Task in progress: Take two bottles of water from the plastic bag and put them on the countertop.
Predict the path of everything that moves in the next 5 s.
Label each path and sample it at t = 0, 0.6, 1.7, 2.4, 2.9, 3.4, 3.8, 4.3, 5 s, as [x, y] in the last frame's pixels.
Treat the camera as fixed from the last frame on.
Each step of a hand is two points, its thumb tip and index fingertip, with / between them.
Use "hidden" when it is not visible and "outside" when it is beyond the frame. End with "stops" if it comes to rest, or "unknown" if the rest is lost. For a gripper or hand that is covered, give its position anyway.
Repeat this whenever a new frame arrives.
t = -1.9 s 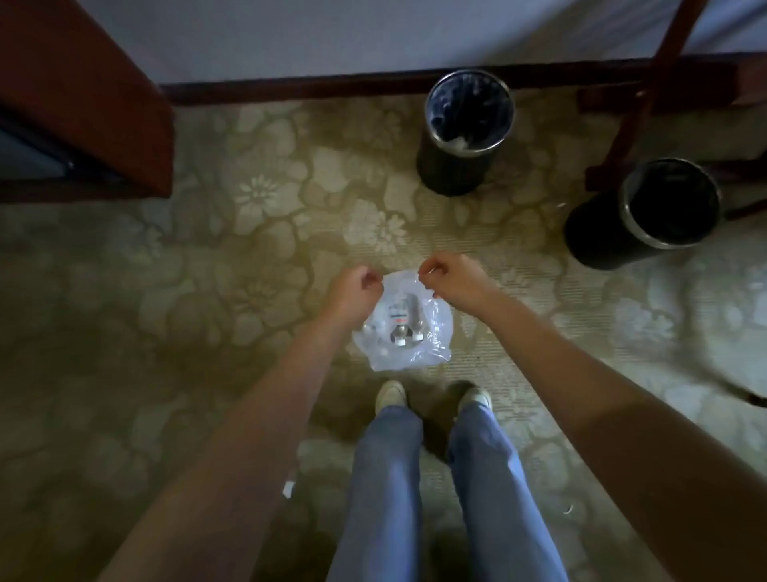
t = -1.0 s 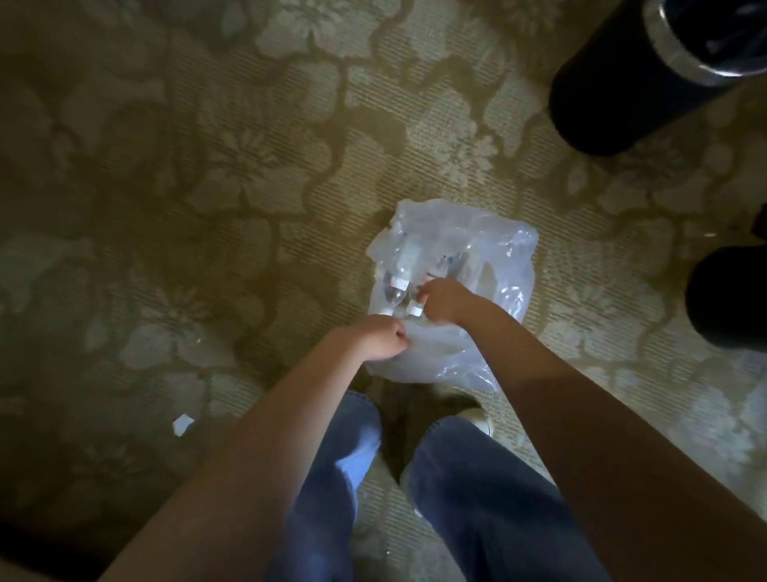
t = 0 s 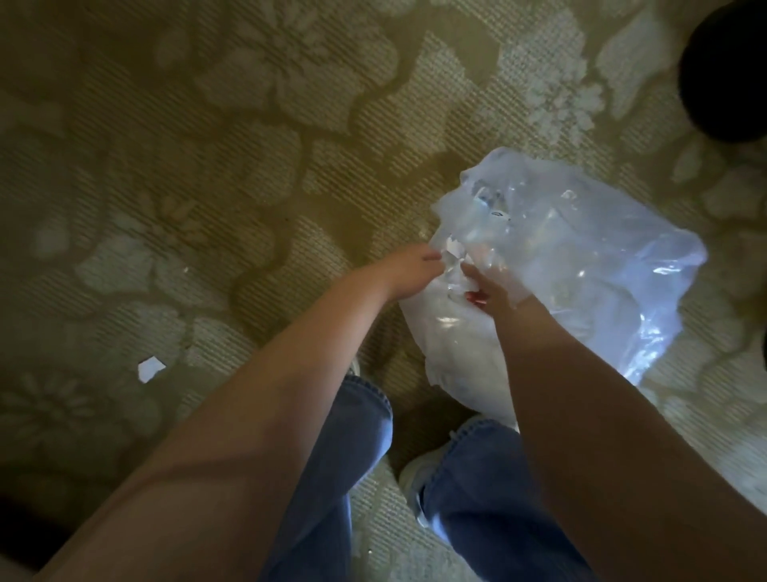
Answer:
clear plastic bag: [554, 282] [617, 258] [599, 245] [533, 284] [539, 290] [547, 299] outside stops
water bottle with white cap: [461, 240] [498, 224] [459, 145] [401, 208] [391, 210] [429, 219] [536, 197] hidden hidden
water bottle with white cap: hidden hidden [482, 226] [482, 226] [490, 251] [498, 277] [618, 306] hidden hidden
left hand: [443, 262]/[442, 254] [514, 255]/[510, 248] [584, 131]/[498, 100] [446, 218]/[423, 198] [423, 224]/[404, 203] [489, 237]/[434, 208] [709, 249]/[560, 188] unknown
right hand: [464, 264]/[470, 270] [579, 259]/[581, 269] [571, 249]/[553, 248] [452, 278]/[457, 286] unknown

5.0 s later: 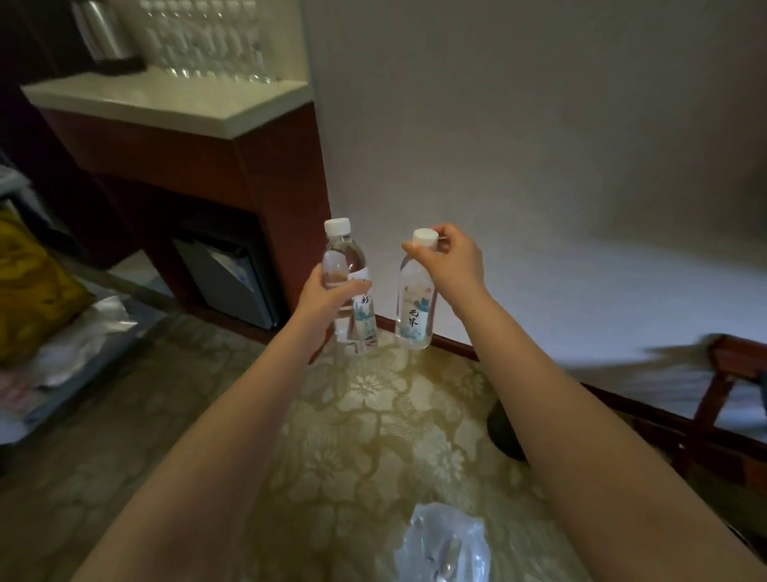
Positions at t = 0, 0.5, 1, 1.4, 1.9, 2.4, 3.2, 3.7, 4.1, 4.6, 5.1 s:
water bottle with white cap: [349, 288] [166, 188] [104, 122] [69, 44] [92, 28] [116, 36] stops
water bottle with white cap: [417, 292] [226, 173] [146, 111] [97, 34] [117, 25] [131, 34] stops
steel electric kettle: [108, 34] [108, 34] [108, 34] [108, 34] [108, 34] [108, 34] [108, 34] [108, 34] [125, 50] [133, 56] [141, 64]
left hand: [369, 283]/[349, 269] [189, 182]/[183, 180] [118, 111]/[121, 116] [85, 35]/[83, 40] [103, 17]/[107, 20] [133, 35]/[135, 33] [109, 11]/[112, 8] [114, 18]/[114, 7] [117, 29]/[117, 7] [107, 28]/[107, 7] [100, 13]/[105, 4]
right hand: [403, 240]/[421, 238] [200, 124]/[217, 126] [124, 66]/[137, 72] outside outside [123, 4]/[135, 9] [130, 40]/[139, 26] [100, 20]/[104, 23] [114, 75]/[126, 70] [113, 74]/[120, 74] [112, 51]/[117, 48]

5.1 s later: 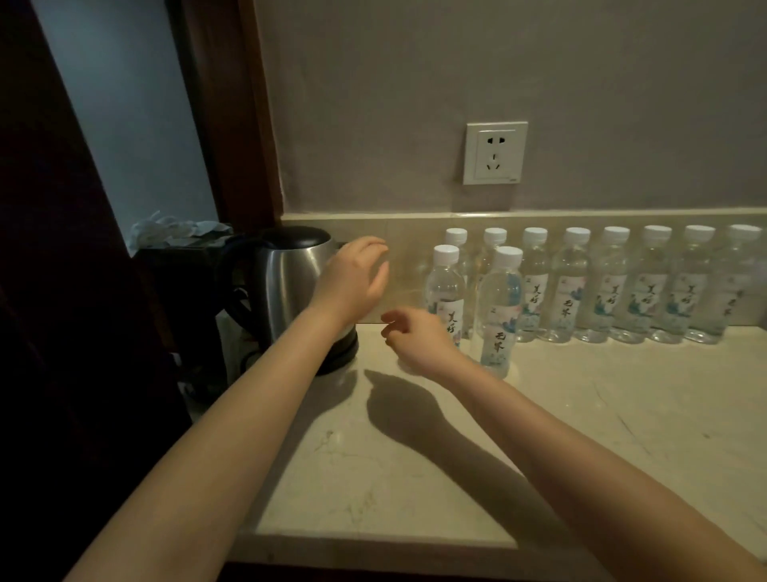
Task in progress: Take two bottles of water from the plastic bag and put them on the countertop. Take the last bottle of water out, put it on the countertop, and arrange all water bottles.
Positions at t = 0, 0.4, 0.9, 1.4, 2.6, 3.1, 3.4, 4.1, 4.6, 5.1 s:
water bottle with white cap: [443, 300] [443, 313] [414, 296] [409, 285] stops
water bottle with white cap: [499, 313] [500, 314] [493, 313] [481, 307] outside [765, 286] [757, 287] [739, 286] [732, 287] outside
water bottle with white cap: [724, 286] [724, 286] [724, 286] [724, 286] [724, 286] [711, 287] [708, 288] [698, 286] [702, 286] [750, 286]
left hand: [384, 262]/[385, 242] [466, 297]/[427, 273] [432, 295]/[400, 270] [424, 287]/[393, 259] [734, 278]/[718, 263] [752, 230]/[725, 220] [748, 235]/[715, 225] [727, 234]/[697, 229] [725, 236]/[697, 225] outside
right hand: [395, 333]/[380, 317] [497, 298]/[517, 280] [473, 314]/[499, 299] [462, 308]/[487, 288] outside [741, 288]/[759, 265] [735, 317]/[746, 286] [713, 316]/[734, 285] [709, 315]/[722, 283] outside

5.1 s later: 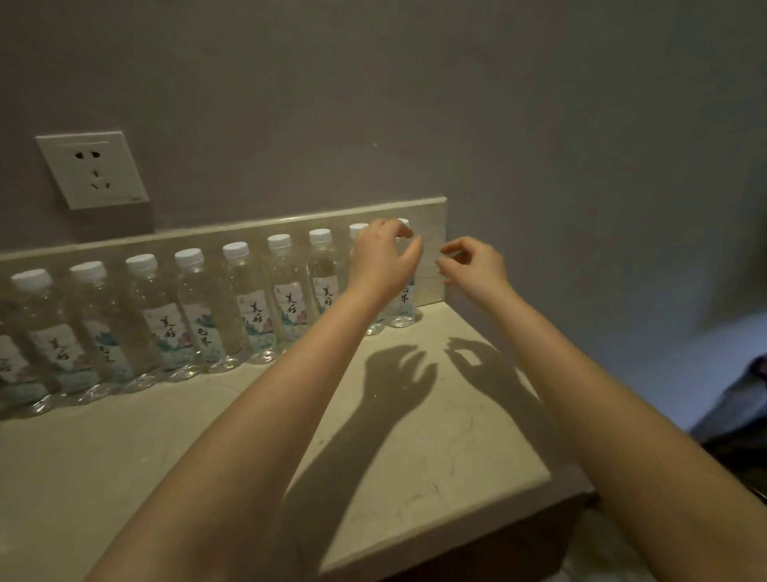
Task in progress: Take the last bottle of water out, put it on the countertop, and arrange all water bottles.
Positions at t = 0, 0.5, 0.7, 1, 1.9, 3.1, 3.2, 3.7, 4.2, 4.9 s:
left hand: [415, 235]/[410, 235] [723, 418]/[719, 415] outside outside outside outside outside outside outside outside
right hand: [437, 261]/[439, 253] outside outside outside outside outside outside outside outside outside

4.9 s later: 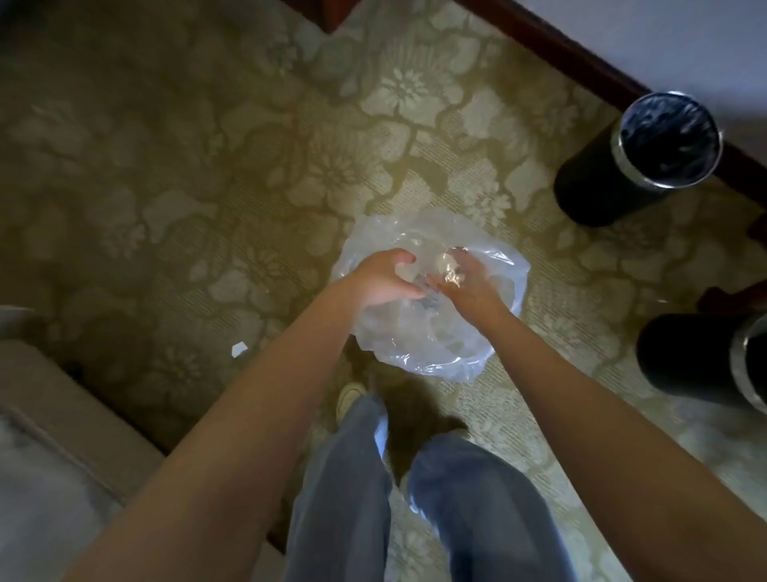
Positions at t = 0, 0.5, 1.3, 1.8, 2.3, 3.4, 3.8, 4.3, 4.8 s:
clear plastic bag: [429, 298] [483, 295] [480, 282] [463, 296] [463, 296] hidden hidden hidden hidden
water bottle with white cap: [441, 276] [484, 272] [530, 281] [591, 172] hidden hidden hidden hidden hidden
left hand: [423, 291]/[414, 255] [487, 217]/[498, 232] [465, 268]/[457, 272] [561, 207]/[545, 137] unknown
right hand: [428, 279]/[440, 254] [470, 272]/[488, 258] [531, 272]/[547, 258] [600, 126]/[617, 126] unknown

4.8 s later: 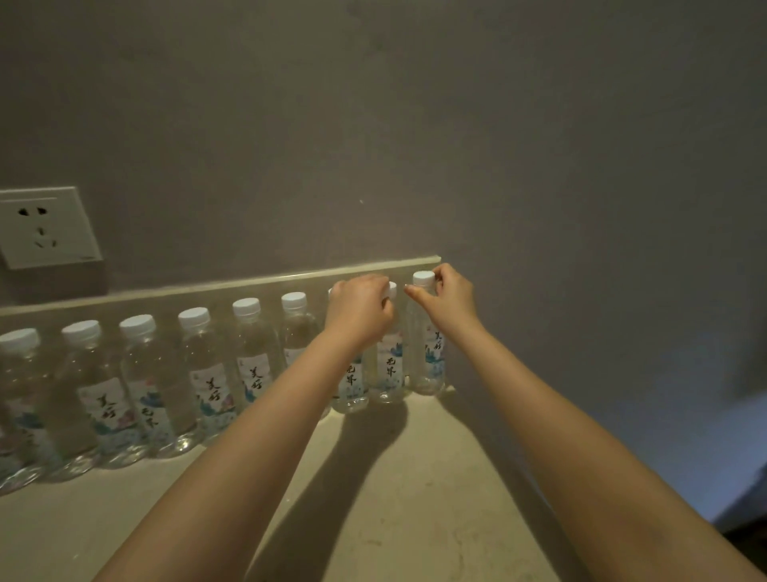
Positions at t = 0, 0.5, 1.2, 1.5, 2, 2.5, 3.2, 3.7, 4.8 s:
left hand: [383, 295]/[384, 286] [379, 298]/[387, 279] [386, 288]/[387, 274] [388, 291]/[378, 278] [352, 301]/[334, 302] [348, 297]/[336, 289] [208, 317]/[198, 305] [211, 319]/[195, 323] [102, 334]/[79, 341]
right hand: [405, 283]/[427, 284] [415, 348]/[433, 320] [411, 353]/[428, 330] [419, 323]/[441, 292] [370, 298]/[369, 280] [369, 299]/[372, 269] [236, 321]/[253, 294] [235, 318]/[239, 296] [121, 340]/[140, 315]

